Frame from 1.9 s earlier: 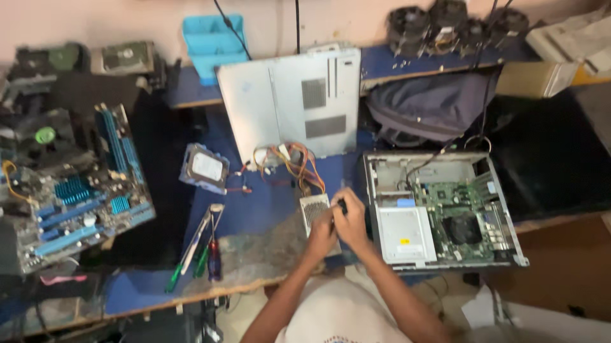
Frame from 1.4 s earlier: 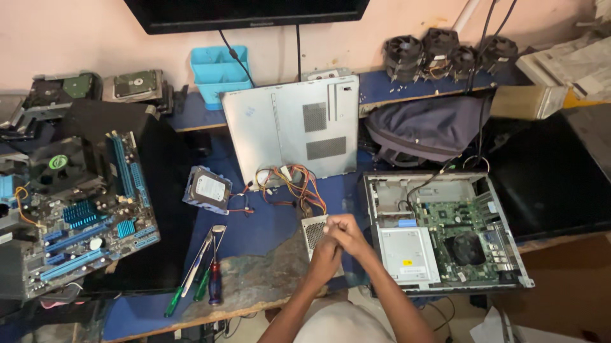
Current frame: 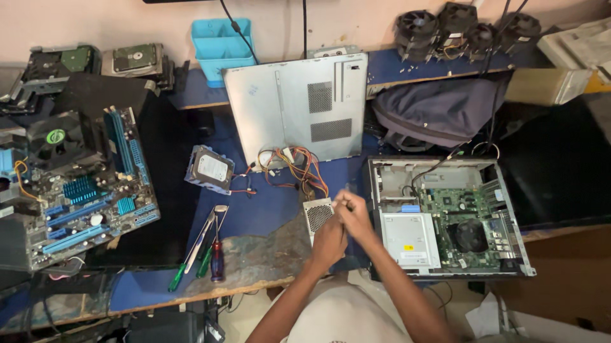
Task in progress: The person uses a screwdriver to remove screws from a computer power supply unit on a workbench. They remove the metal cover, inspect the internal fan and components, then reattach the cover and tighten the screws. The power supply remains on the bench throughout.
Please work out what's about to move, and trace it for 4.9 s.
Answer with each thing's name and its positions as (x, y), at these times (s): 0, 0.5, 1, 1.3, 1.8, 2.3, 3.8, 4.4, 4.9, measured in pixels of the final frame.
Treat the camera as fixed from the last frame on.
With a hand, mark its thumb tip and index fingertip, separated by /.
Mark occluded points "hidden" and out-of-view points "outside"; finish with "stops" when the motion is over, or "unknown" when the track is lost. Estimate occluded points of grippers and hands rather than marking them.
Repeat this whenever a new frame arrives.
green-handled screwdriver: (345, 211) (339, 219) (342, 220) (344, 221) (339, 220) (342, 220) (343, 226) (343, 218) (343, 218)
right hand: (335, 204)/(337, 210) (329, 207)/(339, 222) (349, 205)/(344, 222) (339, 205)/(345, 223) (339, 211)/(337, 218) (345, 214)/(340, 218) (336, 213)/(346, 228) (344, 201)/(346, 217) (348, 209)/(344, 209)

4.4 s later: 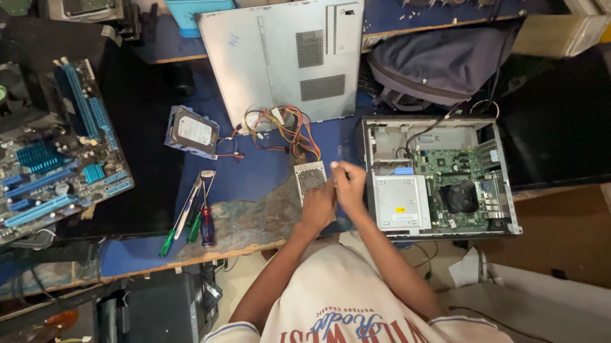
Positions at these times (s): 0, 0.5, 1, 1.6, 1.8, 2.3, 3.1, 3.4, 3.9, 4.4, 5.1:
right hand: (335, 165)/(338, 181) (339, 173)/(336, 173) (347, 169)/(343, 168) (343, 170)/(339, 170) (340, 177)/(335, 181) (343, 173)/(342, 170) (340, 173)/(337, 188) (334, 170)/(333, 179) (333, 174)/(338, 191) (333, 174)/(333, 191) (325, 173)/(337, 188)

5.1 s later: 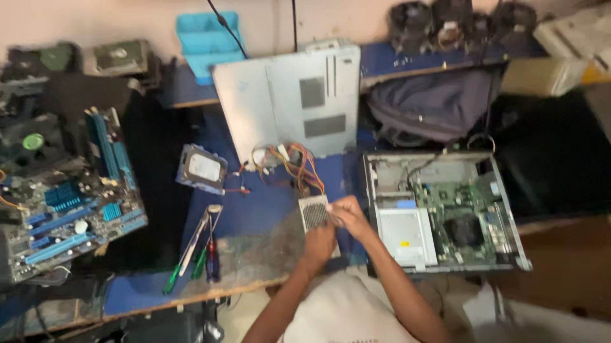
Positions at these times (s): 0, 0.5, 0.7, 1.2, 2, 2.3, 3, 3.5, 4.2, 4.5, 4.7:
green-handled screwdriver: (334, 219) (336, 228) (337, 226) (337, 222) (330, 202) (327, 212) (337, 215) (333, 217) stops
left hand: (331, 233)/(331, 221) (333, 238)/(333, 235) (333, 236)/(333, 225) (332, 234)/(331, 224) (334, 214)/(336, 202) (335, 214)/(329, 204) (340, 218)/(343, 205) (343, 215)/(334, 209) (338, 219)/(336, 207) stops
right hand: (329, 206)/(342, 221) (332, 214)/(339, 229) (339, 214)/(340, 225) (332, 209)/(336, 222) (335, 191)/(330, 189) (328, 201)/(344, 195) (340, 217)/(344, 201) (333, 211)/(348, 203) (333, 214)/(346, 202) (336, 217)/(335, 204) (344, 226)/(334, 211)

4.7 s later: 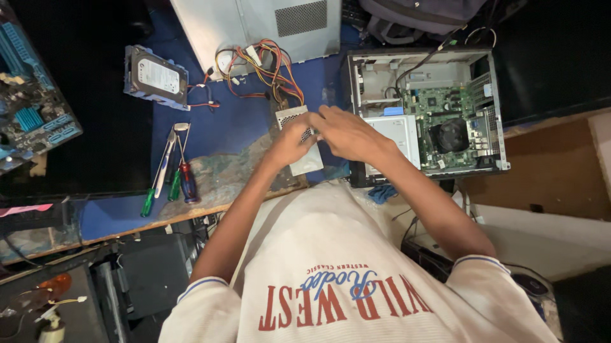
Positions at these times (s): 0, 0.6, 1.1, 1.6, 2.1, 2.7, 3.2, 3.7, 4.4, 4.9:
right hand: (325, 140)/(314, 124) (317, 138)/(318, 123) (308, 124)/(325, 119) (311, 130)/(322, 118) (313, 134)/(320, 124) (319, 135)/(321, 125) (315, 127)/(322, 118) (310, 131)/(319, 121) (312, 129)/(321, 119) (314, 128)/(323, 123)

